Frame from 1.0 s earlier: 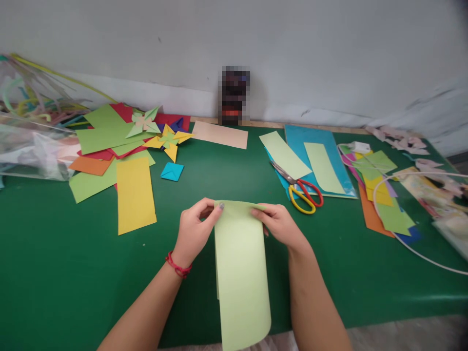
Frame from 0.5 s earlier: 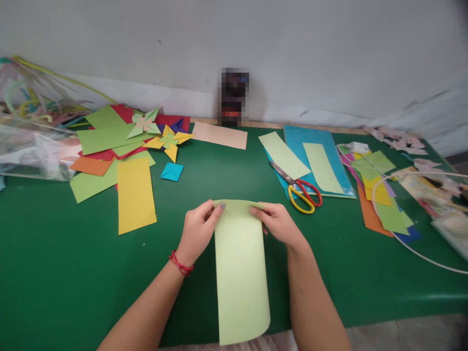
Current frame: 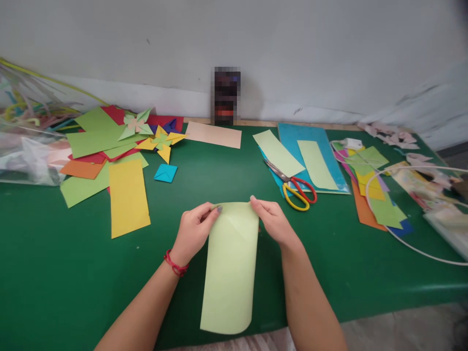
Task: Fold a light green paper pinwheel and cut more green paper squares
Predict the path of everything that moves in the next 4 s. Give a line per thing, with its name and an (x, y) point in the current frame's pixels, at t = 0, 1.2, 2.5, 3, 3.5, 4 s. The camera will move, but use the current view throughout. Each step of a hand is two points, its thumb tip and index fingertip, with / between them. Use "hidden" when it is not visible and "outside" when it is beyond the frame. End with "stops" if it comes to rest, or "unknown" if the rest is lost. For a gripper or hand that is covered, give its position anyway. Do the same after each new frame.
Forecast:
creased light green paper sheet: (230, 265) (217, 243) (214, 212) (213, 213) (234, 250) (230, 247)
left hand: (220, 210)/(211, 224) (195, 195)/(184, 211) (181, 189)/(179, 206) (179, 189)/(176, 206) (211, 201)/(208, 212) (210, 203)/(205, 218)
right hand: (252, 200)/(255, 220) (229, 212)/(237, 222) (235, 207)/(235, 212) (235, 209)/(238, 217) (237, 210)/(232, 207) (242, 203)/(237, 206)

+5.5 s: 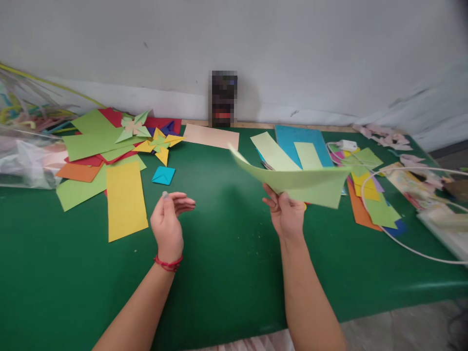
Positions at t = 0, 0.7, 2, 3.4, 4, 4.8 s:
creased light green paper sheet: (296, 182) (222, 208) (226, 235) (227, 251) (227, 249) (225, 247)
left hand: (171, 195)/(189, 197) (213, 206)/(217, 198) (215, 207)/(218, 210) (210, 205)/(213, 199) (209, 206)/(212, 203) (209, 206)/(211, 206)
right hand: (276, 191)/(267, 189) (253, 196)/(249, 180) (233, 211)/(230, 205) (233, 215)/(241, 220) (234, 213)/(235, 213) (241, 204)/(242, 210)

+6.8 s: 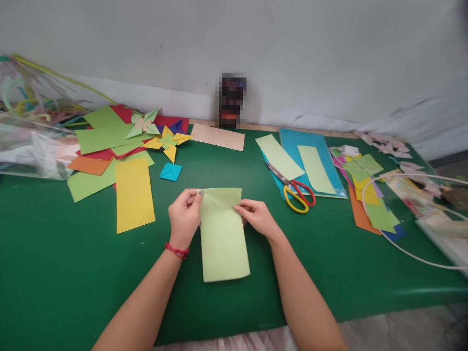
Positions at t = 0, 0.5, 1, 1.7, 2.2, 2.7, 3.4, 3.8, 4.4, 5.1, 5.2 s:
creased light green paper sheet: (223, 234) (221, 220) (219, 218) (223, 218) (224, 207) (228, 224) (226, 233) (233, 231) (228, 212) (241, 183) (242, 182)
left hand: (202, 192)/(203, 196) (195, 188)/(195, 192) (191, 187)/(191, 190) (188, 186)/(191, 187) (212, 196)/(205, 208) (224, 202)/(224, 201) (226, 207)/(226, 203) (229, 205)/(229, 206) (228, 203)/(228, 203) (213, 193)/(210, 187) (212, 192)/(210, 187)
right hand: (236, 209)/(235, 214) (238, 204)/(237, 208) (234, 207)/(232, 211) (235, 205)/(235, 210) (240, 196)/(238, 202) (237, 203)/(231, 197) (245, 190)/(238, 193) (251, 188)/(244, 188) (246, 194)/(246, 201) (255, 188)/(255, 199) (252, 190)/(251, 204)

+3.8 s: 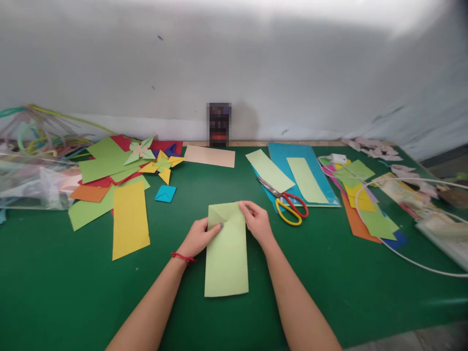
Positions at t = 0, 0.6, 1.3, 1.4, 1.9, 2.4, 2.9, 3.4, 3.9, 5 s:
creased light green paper sheet: (227, 250) (221, 230) (231, 201) (232, 200) (226, 204) (229, 208) (228, 208) (224, 201) (228, 207) (231, 223)
left hand: (222, 224)/(223, 223) (221, 222)/(222, 220) (205, 213)/(204, 206) (204, 212)/(203, 206) (210, 215)/(213, 205) (216, 219)/(213, 204) (214, 223)/(219, 219) (214, 218)/(214, 220) (219, 221)/(219, 221) (212, 215)/(214, 208)
right hand: (241, 205)/(236, 205) (237, 211)/(238, 218) (244, 206)/(247, 216) (241, 207)/(243, 221) (244, 214)/(234, 200) (243, 207)/(237, 203) (240, 214)/(234, 207) (238, 215)/(232, 206) (235, 216)/(232, 204) (236, 217)/(235, 211)

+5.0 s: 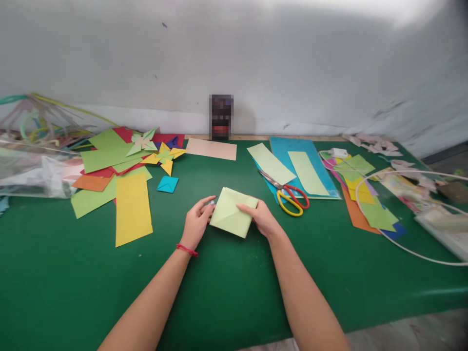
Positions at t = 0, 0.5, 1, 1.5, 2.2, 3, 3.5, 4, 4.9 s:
creased light green paper sheet: (233, 212) (228, 221) (228, 212) (229, 193) (232, 201) stops
left hand: (214, 204)/(216, 198) (215, 205)/(219, 200) (217, 195)/(220, 193) (212, 174)/(210, 177) (215, 182)/(216, 184) (215, 179)/(217, 181) stops
right hand: (238, 205)/(237, 201) (234, 203)/(232, 204) (238, 194)/(239, 199) (241, 174)/(240, 176) (247, 180)/(248, 183) stops

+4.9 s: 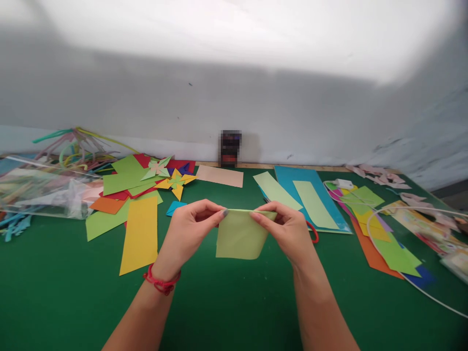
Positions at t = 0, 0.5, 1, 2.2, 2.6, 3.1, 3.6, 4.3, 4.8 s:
creased light green paper sheet: (242, 234) (240, 239) (242, 243) (238, 245) (241, 250) (237, 233) (237, 234) (243, 231) (240, 224)
left hand: (226, 213)/(226, 214) (225, 214)/(226, 217) (228, 215)/(229, 219) (228, 218)/(230, 221) (232, 220)/(233, 223) (220, 208)/(220, 209) (219, 208)/(219, 207) (219, 204)/(219, 204) (218, 202)/(217, 202)
right hand: (254, 214)/(255, 216) (250, 216)/(250, 212) (249, 216)/(249, 218) (254, 223)/(247, 227) (253, 223)/(248, 231) (260, 213)/(261, 219) (262, 210)/(259, 213) (262, 207)/(266, 220) (261, 205)/(261, 212)

